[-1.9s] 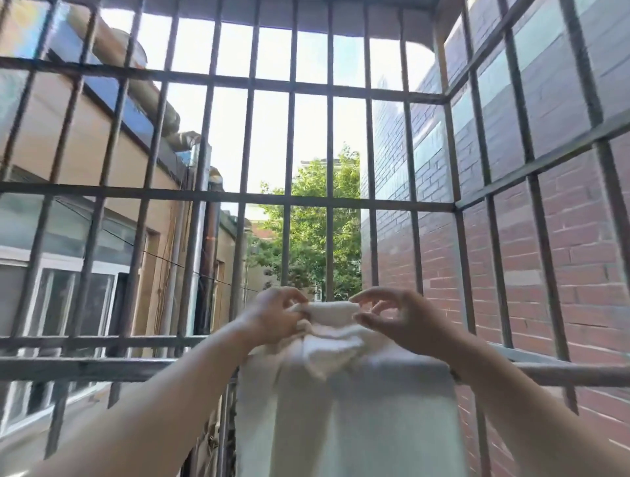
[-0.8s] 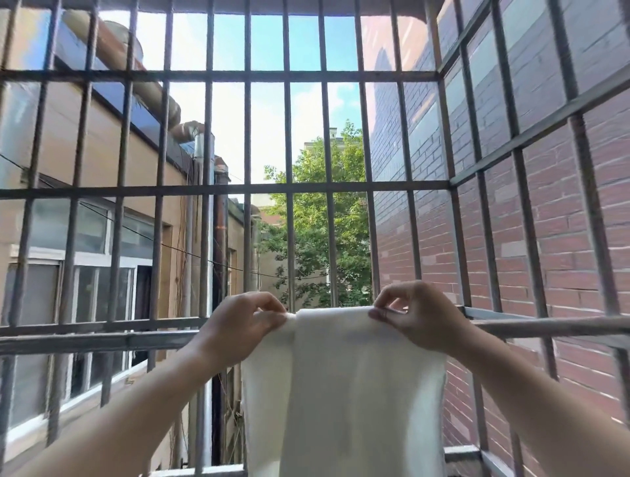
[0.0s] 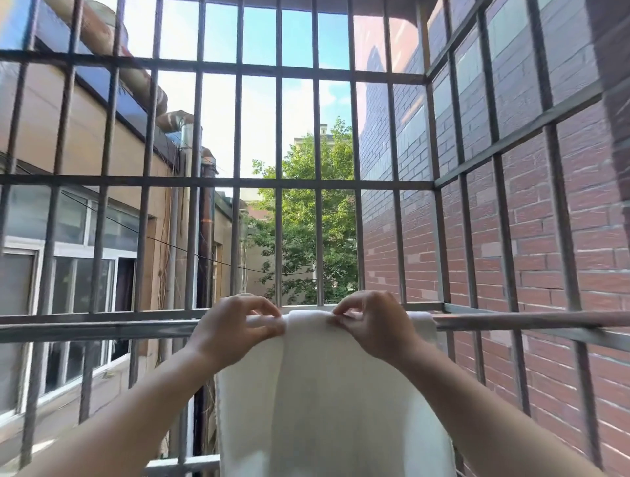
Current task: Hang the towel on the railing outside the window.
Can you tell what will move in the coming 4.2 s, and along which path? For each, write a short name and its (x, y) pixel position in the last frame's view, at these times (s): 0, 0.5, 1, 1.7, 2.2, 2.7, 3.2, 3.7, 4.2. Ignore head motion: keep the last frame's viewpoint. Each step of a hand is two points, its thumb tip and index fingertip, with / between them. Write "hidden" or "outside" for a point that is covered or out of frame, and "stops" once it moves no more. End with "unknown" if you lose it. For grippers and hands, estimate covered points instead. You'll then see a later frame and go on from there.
white towel: (333, 401) (327, 402) (330, 413) (322, 420) (325, 404) (330, 430) (328, 411) (338, 419) (323, 404)
left hand: (287, 329)/(281, 320) (287, 306)/(289, 307) (299, 327)/(294, 312) (261, 326)/(257, 321) (281, 303)/(283, 301) (276, 341)/(277, 318) (244, 300)/(248, 295) (289, 333)/(289, 316) (272, 294)/(271, 292)
right hand: (325, 317)/(330, 313) (331, 316)/(334, 310) (330, 335)/(327, 313) (339, 317)/(339, 317) (338, 300)/(339, 296) (336, 337)/(336, 317) (343, 300)/(347, 298) (339, 304)/(344, 302) (356, 304)/(357, 303)

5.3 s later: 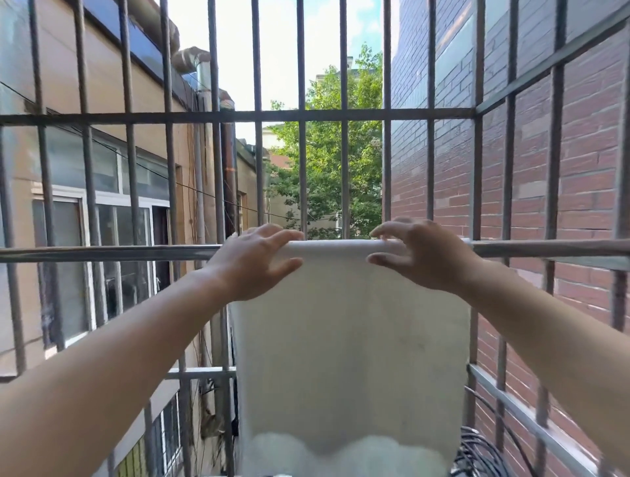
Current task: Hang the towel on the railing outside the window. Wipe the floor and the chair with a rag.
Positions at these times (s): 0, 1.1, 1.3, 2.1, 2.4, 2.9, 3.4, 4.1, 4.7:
white towel: (350, 359) outside outside hidden hidden hidden hidden hidden hidden
left hand: (302, 260)/(304, 233) outside outside unknown
right hand: (366, 256)/(370, 233) outside outside unknown

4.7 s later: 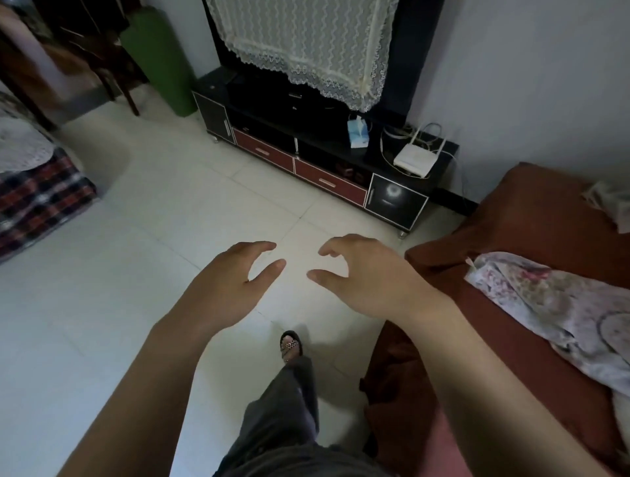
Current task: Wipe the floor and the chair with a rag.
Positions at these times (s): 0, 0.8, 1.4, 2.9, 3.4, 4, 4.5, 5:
left hand: (282, 258)/(280, 239) (291, 37)/(288, 43) outside/(206, 7) outside outside outside outside (101, 14)/(108, 16)
right hand: (308, 269)/(316, 248) (301, 51)/(307, 55) outside/(220, 4) outside outside outside outside (106, 17)/(118, 21)

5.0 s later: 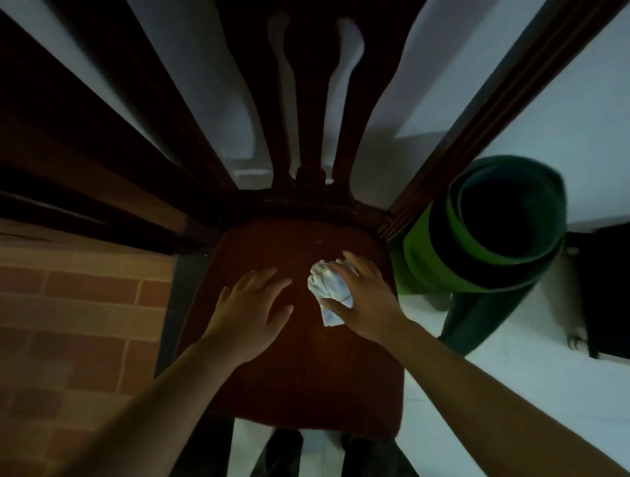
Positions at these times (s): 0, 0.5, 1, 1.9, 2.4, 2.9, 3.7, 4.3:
small pale lavender rag: (332, 289) (338, 292) (387, 388) hidden hidden hidden hidden hidden
left hand: (292, 304)/(291, 270) (297, 305)/(290, 270) (328, 349)/(326, 285) unknown
right hand: (321, 297)/(329, 260) (314, 288)/(318, 272) (376, 372)/(372, 341) unknown

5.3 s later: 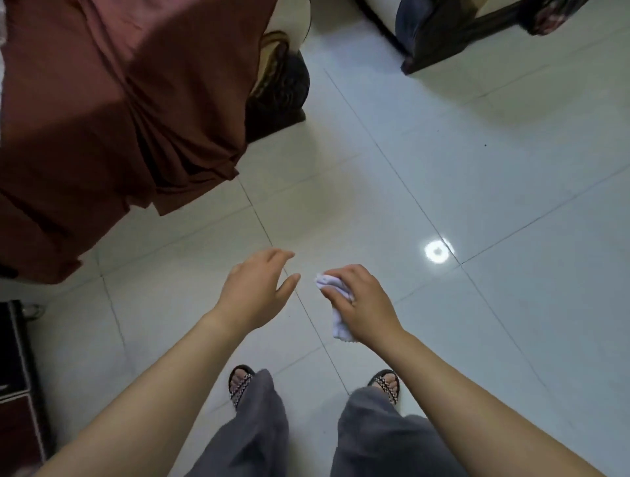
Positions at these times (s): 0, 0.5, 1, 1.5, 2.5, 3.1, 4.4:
small pale lavender rag: (339, 304) (319, 280) (330, 277) (339, 253) (368, 278) (367, 260) (366, 282)
left hand: (297, 270)/(292, 248) (306, 264)/(305, 249) (308, 270)/(305, 254) (306, 270)/(304, 254) (340, 271)/(343, 256) stops
right hand: (324, 284)/(321, 277) (313, 273)/(315, 265) (328, 275)/(331, 265) (335, 250)/(342, 243) (367, 276)/(373, 270) (365, 257)/(372, 254) (368, 286)/(369, 275)

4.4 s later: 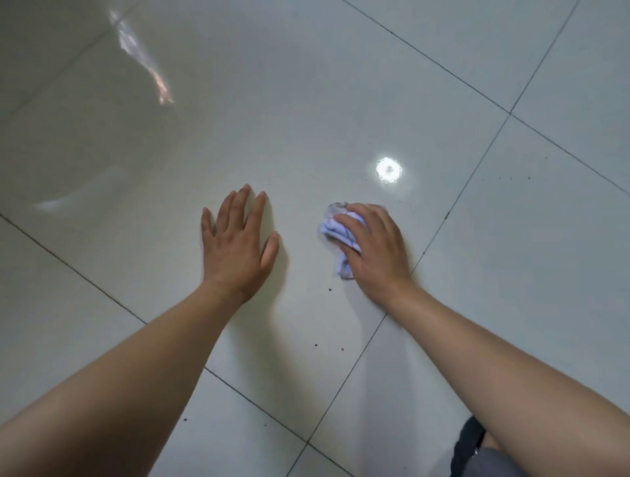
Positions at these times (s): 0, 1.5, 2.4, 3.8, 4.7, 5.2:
small pale lavender rag: (342, 237) (358, 270) (434, 359) (486, 236) (484, 237) (564, 326)
left hand: (271, 233)/(259, 194) (319, 294)/(323, 251) (372, 309)/(369, 262) (436, 261)/(429, 221) (430, 265)/(428, 228) (518, 306)/(512, 266)
right hand: (349, 244)/(339, 217) (358, 274)/(358, 249) (435, 364)/(432, 336) (482, 240)/(490, 221) (484, 244)/(486, 222) (572, 339)/(563, 308)

